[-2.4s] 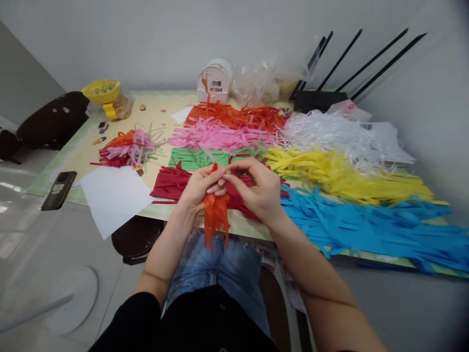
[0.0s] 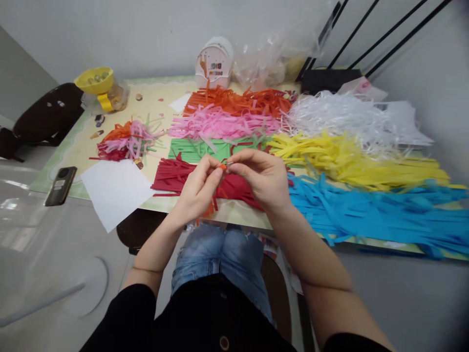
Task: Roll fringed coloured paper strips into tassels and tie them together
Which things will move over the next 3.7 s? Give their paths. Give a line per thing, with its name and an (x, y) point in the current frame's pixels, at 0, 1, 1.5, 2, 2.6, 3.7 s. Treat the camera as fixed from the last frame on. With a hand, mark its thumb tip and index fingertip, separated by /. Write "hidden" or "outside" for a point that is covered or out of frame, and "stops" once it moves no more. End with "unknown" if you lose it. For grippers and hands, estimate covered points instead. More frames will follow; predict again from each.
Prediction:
left hand: (227, 170)/(218, 176) (230, 173)/(218, 173) (230, 177)/(226, 180) (218, 189)/(214, 190) unknown
right hand: (226, 168)/(227, 165) (224, 172)/(225, 171) (224, 175)/(221, 174) (220, 173)/(219, 173) (286, 188)/(279, 186) (400, 229)/(390, 217)

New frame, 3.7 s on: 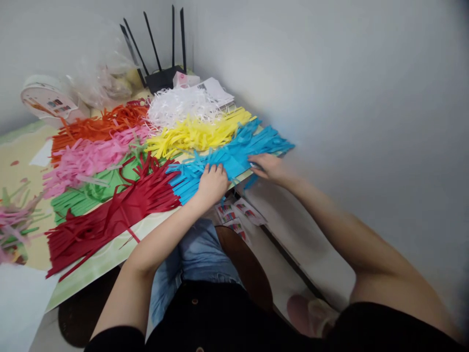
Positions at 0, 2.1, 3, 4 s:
blue fringed paper strip: (233, 158) hidden (85, 183) (96, 176)
right hand: (250, 168)/(245, 162) (222, 163)/(222, 161) (70, 170)/(81, 165) (66, 161)/(83, 153)

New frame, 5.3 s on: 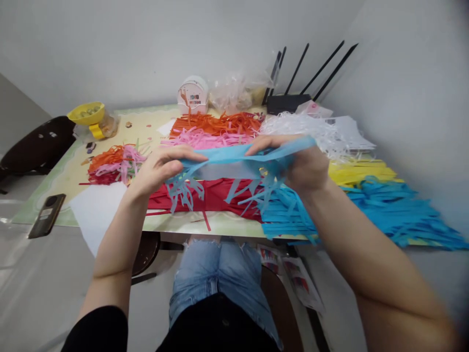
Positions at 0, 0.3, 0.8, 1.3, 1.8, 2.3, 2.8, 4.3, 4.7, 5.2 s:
blue fringed paper strip: (226, 159) (221, 162) (220, 163) (219, 161) (220, 165) (218, 160) (215, 161) (223, 187) (232, 193) (226, 191)
right hand: (273, 145)/(250, 158) (262, 165)/(246, 166) (233, 165)/(234, 153) (238, 158)/(240, 152) (245, 159)/(248, 166) (238, 162)/(241, 158) (242, 160)/(237, 160) (239, 188)/(230, 198) (227, 185)/(220, 185) (218, 179)/(213, 178)

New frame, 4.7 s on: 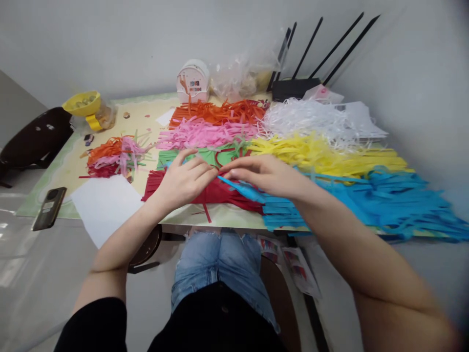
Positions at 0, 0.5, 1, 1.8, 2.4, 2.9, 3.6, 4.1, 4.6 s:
blue fringed paper strip: (233, 186) (232, 181) (219, 164) (212, 174) (207, 178) (204, 186) (203, 194) (209, 195) (192, 193)
left hand: (210, 175)/(215, 175) (209, 167)/(213, 164) (186, 152)/(185, 151) (187, 158)/(185, 159) (185, 162)/(183, 161) (191, 164)/(189, 164) (205, 167)/(201, 165) (225, 170)/(221, 171) (204, 174)/(205, 177)
right hand: (227, 178)/(220, 177) (218, 171)/(213, 170) (244, 165)/(235, 162) (307, 149)/(298, 145) (298, 164)/(292, 161) (296, 163)/(293, 163) (311, 156)/(310, 153) (223, 169)/(222, 171) (208, 175)/(204, 175)

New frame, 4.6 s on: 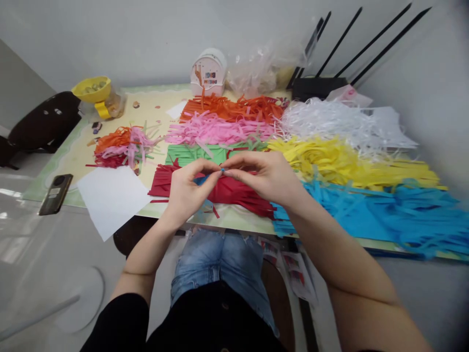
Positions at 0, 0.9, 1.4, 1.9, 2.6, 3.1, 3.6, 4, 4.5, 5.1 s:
blue fringed paper strip: (209, 192) (211, 198) (212, 204) (164, 172) (116, 136) stops
blue fringed paper strip: hidden hidden hidden hidden (383, 198) (383, 198) (383, 198) (383, 198) (383, 198) (396, 196)
left hand: (220, 172)/(221, 175) (224, 175)/(211, 174) (224, 176)/(216, 183) (152, 143)/(144, 148) (226, 143)/(233, 138) (362, 222)/(361, 213) (363, 224)/(377, 208) (386, 225)/(365, 213) (390, 217)/(367, 214) (380, 207)/(371, 207)
right hand: (224, 173)/(220, 172) (218, 177)/(216, 173) (218, 177)/(218, 177) (239, 171)/(230, 163) (389, 238)/(378, 224) (396, 225)/(377, 218) (400, 224)/(379, 213) (400, 217)/(390, 217) (401, 217)/(398, 216) (405, 220)/(399, 213)

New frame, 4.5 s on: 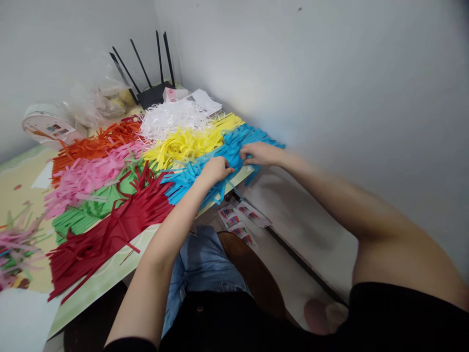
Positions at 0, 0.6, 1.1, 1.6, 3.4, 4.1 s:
blue fringed paper strip: (230, 154) (231, 154) (230, 155) (145, 94) (74, 228) (72, 222)
left hand: (234, 170)/(227, 175) (226, 168)/(227, 169) (227, 158)/(226, 155) (89, 90)/(86, 88) (50, 248)/(47, 256) (46, 242)/(25, 258)
right hand: (243, 162)/(243, 162) (244, 164)/(241, 160) (228, 184)/(220, 175) (227, 182)/(217, 171) (93, 226)/(71, 230) (71, 226)/(95, 209)

